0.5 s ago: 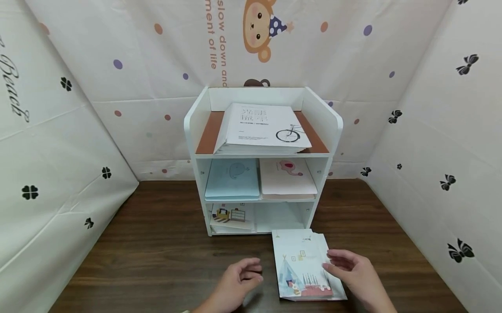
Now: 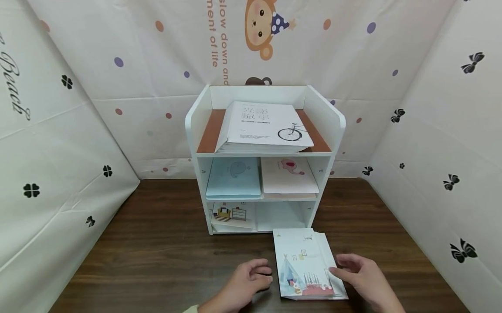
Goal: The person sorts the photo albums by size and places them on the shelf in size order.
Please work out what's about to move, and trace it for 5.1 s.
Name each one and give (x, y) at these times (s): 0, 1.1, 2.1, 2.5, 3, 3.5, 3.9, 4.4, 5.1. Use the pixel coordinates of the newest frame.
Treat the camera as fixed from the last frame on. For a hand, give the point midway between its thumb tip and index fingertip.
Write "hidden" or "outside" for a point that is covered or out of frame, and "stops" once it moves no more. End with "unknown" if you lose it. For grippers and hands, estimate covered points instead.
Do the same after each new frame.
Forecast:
stack of small photo albums with a pastel tent cover: (306, 263) (306, 263) (304, 261) (298, 258) (292, 255) (287, 248) (285, 242) (286, 235) (287, 230)
left hand: (271, 273) (285, 276) (282, 269) (277, 267) (271, 269) (265, 266) (266, 260) (270, 253) (272, 245)
right hand: (336, 266) (338, 263) (329, 269) (321, 270) (314, 268) (313, 269) (313, 263) (313, 258) (312, 255)

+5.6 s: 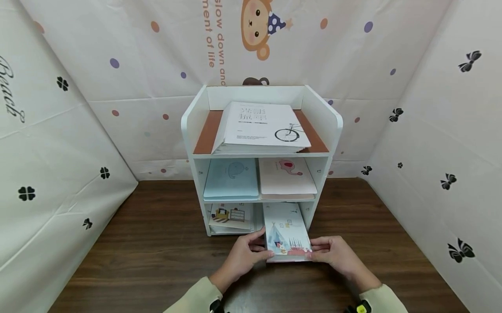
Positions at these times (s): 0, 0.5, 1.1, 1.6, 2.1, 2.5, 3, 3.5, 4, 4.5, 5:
stack of small photo albums with a pastel tent cover: (285, 229) (285, 225) (285, 222) (283, 221) (283, 220) (282, 218) stops
left hand: (272, 242) (273, 239) (272, 233) (270, 234) (269, 235) (268, 230) (269, 228) (266, 232) (266, 236) stops
right hand: (311, 254) (310, 251) (307, 243) (307, 242) (306, 240) (305, 235) stops

